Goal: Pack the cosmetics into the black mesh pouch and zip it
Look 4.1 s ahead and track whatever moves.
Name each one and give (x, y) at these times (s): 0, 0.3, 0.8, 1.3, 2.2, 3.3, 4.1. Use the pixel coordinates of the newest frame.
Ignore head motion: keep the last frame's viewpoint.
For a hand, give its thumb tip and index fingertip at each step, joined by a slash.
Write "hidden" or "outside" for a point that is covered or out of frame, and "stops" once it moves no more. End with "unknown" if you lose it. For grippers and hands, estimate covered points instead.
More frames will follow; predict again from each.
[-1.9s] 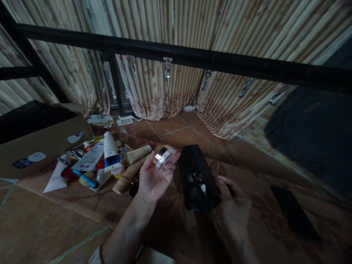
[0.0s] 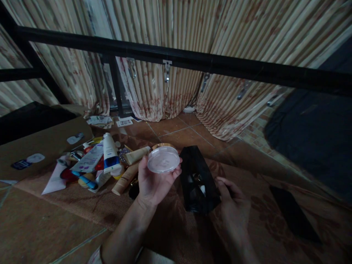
round pink powder compact: (163, 158) (166, 157) (176, 155) (179, 158) (176, 165) stops
left hand: (148, 154)/(169, 150) (154, 153)/(173, 151) (178, 161)/(173, 150) (187, 172)/(176, 148) (172, 161)/(174, 154) (181, 168)/(174, 151) (180, 168)/(173, 151)

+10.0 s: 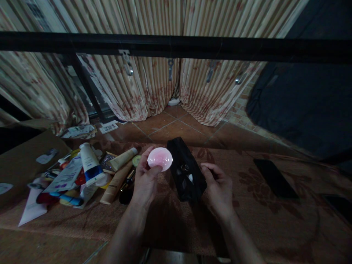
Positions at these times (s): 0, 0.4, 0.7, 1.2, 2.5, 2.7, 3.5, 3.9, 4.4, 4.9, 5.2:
left hand: (163, 166)/(154, 146) (164, 165)/(154, 147) (165, 164)/(153, 147) (165, 164)/(154, 147) (163, 163)/(153, 149) (162, 163)/(154, 149) (162, 164)/(153, 150) (162, 164)/(153, 150) (162, 161)/(155, 152) (166, 166)/(159, 153) (173, 171)/(159, 149)

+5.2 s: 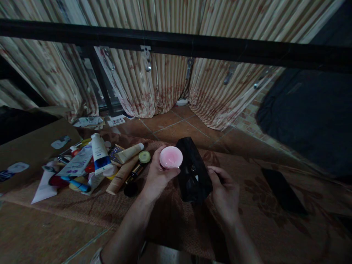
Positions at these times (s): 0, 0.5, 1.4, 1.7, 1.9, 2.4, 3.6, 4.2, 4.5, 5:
round pink powder compact: (171, 158) (175, 159) (165, 154) (162, 154) (162, 155) stops
left hand: (180, 169)/(167, 146) (182, 172)/(172, 145) (156, 151)/(166, 152) (150, 150)/(167, 151) (151, 151)/(166, 150) (149, 149)/(164, 151) (147, 150)/(163, 152) (147, 151)/(167, 154) (149, 153)/(167, 155) (150, 153)/(167, 155)

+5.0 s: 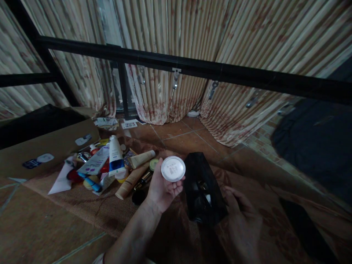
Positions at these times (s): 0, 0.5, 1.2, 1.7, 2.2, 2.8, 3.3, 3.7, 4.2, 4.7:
round pink powder compact: (173, 169) (174, 170) (174, 169) (174, 169) (175, 169) (175, 168) (177, 169) (178, 170) (181, 173) (175, 172)
left hand: (164, 162)/(180, 167) (164, 163)/(181, 168) (165, 163)/(182, 167) (165, 163)/(182, 168) (166, 163)/(182, 168) (165, 164)/(181, 168) (167, 162)/(182, 168) (171, 162)/(184, 167) (175, 167)/(182, 172) (168, 160)/(183, 168)

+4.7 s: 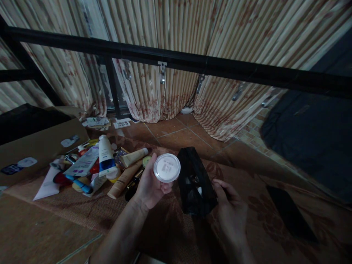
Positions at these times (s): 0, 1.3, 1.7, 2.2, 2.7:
left hand: (158, 156)/(174, 163) (156, 160)/(172, 164) (155, 157)/(170, 162) (158, 156)/(174, 159) (169, 161)/(177, 160)

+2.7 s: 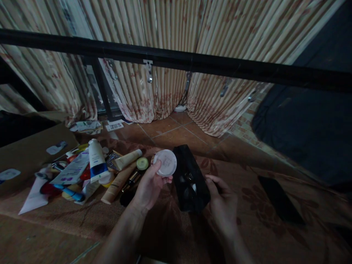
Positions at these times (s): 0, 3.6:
left hand: (161, 161)/(169, 160) (179, 182)/(178, 168)
right hand: (208, 179)/(205, 177) (199, 179)/(193, 173)

